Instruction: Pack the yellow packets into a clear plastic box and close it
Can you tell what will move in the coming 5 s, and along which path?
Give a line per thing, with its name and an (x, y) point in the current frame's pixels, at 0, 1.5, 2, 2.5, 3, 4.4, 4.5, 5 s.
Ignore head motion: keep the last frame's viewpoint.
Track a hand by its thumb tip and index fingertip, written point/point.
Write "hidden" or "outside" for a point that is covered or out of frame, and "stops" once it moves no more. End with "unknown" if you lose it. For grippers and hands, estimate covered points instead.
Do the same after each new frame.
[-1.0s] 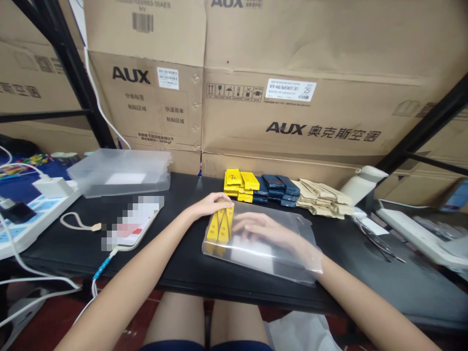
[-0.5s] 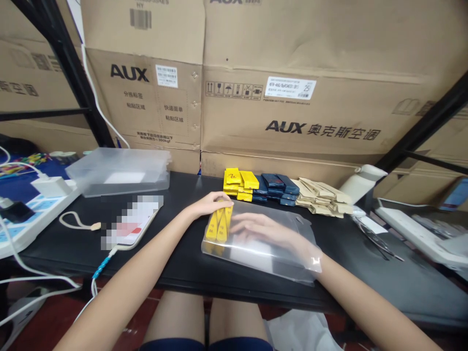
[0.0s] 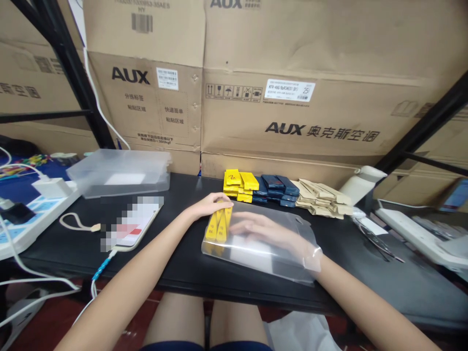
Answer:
clear plastic box: (260, 242) (259, 233) (259, 225) (256, 226) stops
left hand: (234, 203)/(232, 205) (231, 201)/(230, 201) (229, 199)/(227, 196) (229, 197)/(225, 188) (228, 198)/(230, 181) (221, 187)/(218, 187) (221, 188)/(218, 187) (219, 187)/(215, 184)
right hand: (245, 225)/(232, 214) (251, 218)/(240, 210) (272, 208)/(268, 213) (269, 209)/(266, 213) stops

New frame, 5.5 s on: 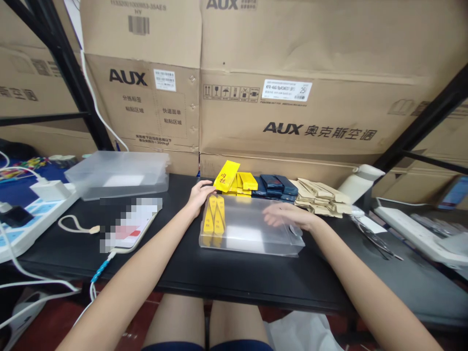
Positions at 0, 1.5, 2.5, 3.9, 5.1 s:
yellow packet: (226, 176) (241, 194) (248, 204) (251, 204) (272, 198)
left hand: (218, 189)/(213, 184) (223, 190)/(223, 188) (230, 197)/(229, 196) (229, 197)/(228, 194) (228, 199)/(225, 195)
right hand: (269, 212)/(264, 215) (289, 192)/(284, 193) (262, 215)/(259, 200) (263, 213)/(261, 201) (286, 189)/(281, 182)

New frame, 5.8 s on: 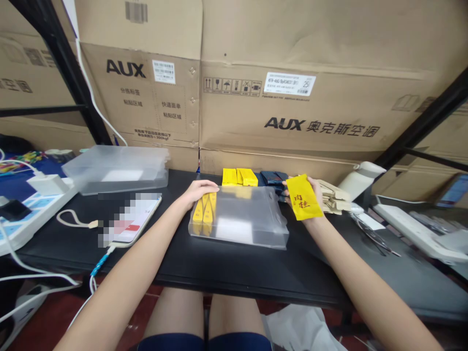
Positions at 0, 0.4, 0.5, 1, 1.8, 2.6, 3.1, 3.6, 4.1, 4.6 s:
clear plastic box: (238, 216) (238, 215) (238, 214) (237, 214) (237, 215) (239, 212) (239, 212) (239, 212) (242, 213) (251, 218)
yellow packet: (303, 198) (294, 197) (292, 197) (292, 199) (270, 214) (256, 202) (253, 209) (251, 210) stops
left hand: (220, 191)/(219, 188) (218, 190)/(216, 187) (218, 190)/(215, 187) (217, 190)/(215, 187) (218, 190)/(215, 188) (218, 189)/(216, 186) (218, 189)/(216, 186) (219, 188)/(217, 187) (206, 176)/(203, 178) (223, 193)/(217, 186)
right hand: (310, 176)/(288, 180) (308, 184)/(301, 179) (305, 185)/(300, 180) (305, 187)/(305, 183) (272, 197)/(277, 194) (270, 197)/(272, 196) (269, 204)/(267, 196) (266, 206)/(267, 204) (266, 207)/(265, 203) (263, 209)/(263, 207)

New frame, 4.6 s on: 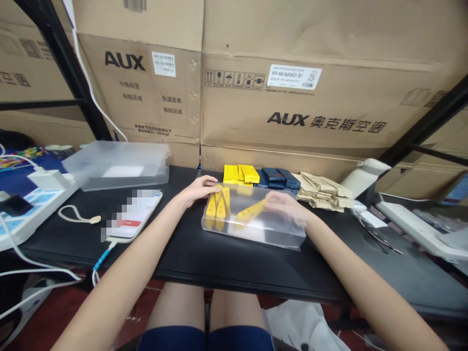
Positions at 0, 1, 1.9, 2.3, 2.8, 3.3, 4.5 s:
clear plastic box: (253, 215) (262, 224) (264, 224) (264, 224) (265, 226) (265, 231) (268, 248)
yellow packet: (252, 211) (246, 219) (247, 219) (247, 219) (243, 217) (240, 215) (235, 230)
left hand: (224, 190)/(219, 183) (229, 198)/(225, 188) (231, 198)/(227, 191) (231, 198)/(227, 191) (231, 198)/(228, 191) (231, 199)/(228, 192) (235, 206)/(229, 201)
right hand: (264, 206)/(265, 204) (257, 213)/(254, 211) (257, 213)/(256, 213) (257, 213)/(256, 215) (259, 210)/(250, 205) (261, 216)/(245, 202) (254, 223)/(237, 214)

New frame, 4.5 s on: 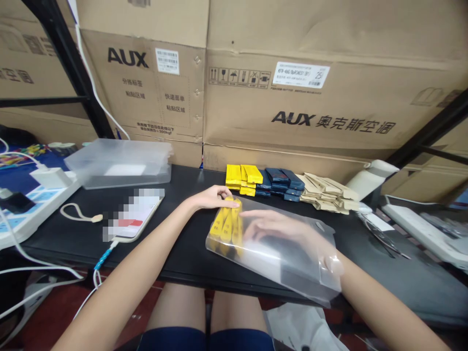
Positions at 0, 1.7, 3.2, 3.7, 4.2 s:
clear plastic box: (272, 250) (265, 218) (267, 218) (266, 217) (270, 223)
yellow packet: (238, 230) (240, 210) stops
left hand: (238, 206)/(232, 201) (232, 192)/(227, 187) (234, 187)/(232, 181) (235, 189)/(231, 176) (237, 189)/(235, 179)

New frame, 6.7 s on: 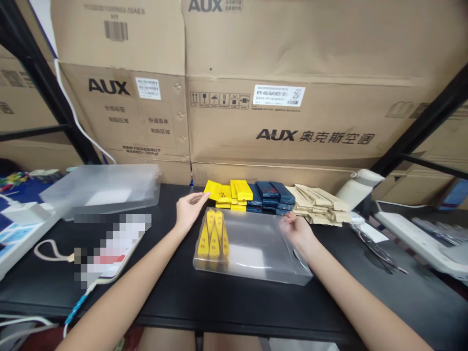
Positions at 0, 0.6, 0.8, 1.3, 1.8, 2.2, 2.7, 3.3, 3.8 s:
clear plastic box: (251, 247) (250, 247) (249, 247) (245, 248) (245, 248) (245, 248) (245, 248) (238, 248) (239, 254)
yellow packet: (217, 191) (215, 191) (219, 195) (232, 207) (243, 215) (246, 218) (252, 213) (254, 205) (250, 213)
left hand: (209, 196)/(207, 194) (203, 195)/(198, 192) (207, 196)/(202, 194) (220, 205)/(217, 203) (226, 210)/(219, 210) (223, 207)/(221, 204) (206, 193)/(208, 196) (217, 208)/(220, 206) (219, 213)/(220, 208)
right hand: (284, 217)/(295, 215) (289, 215)/(300, 215) (294, 215)/(303, 213) (277, 200)/(275, 199) (259, 222)/(258, 202) (262, 220)/(267, 195) (267, 209)/(268, 200) (275, 204)/(275, 203) (264, 217)/(263, 208)

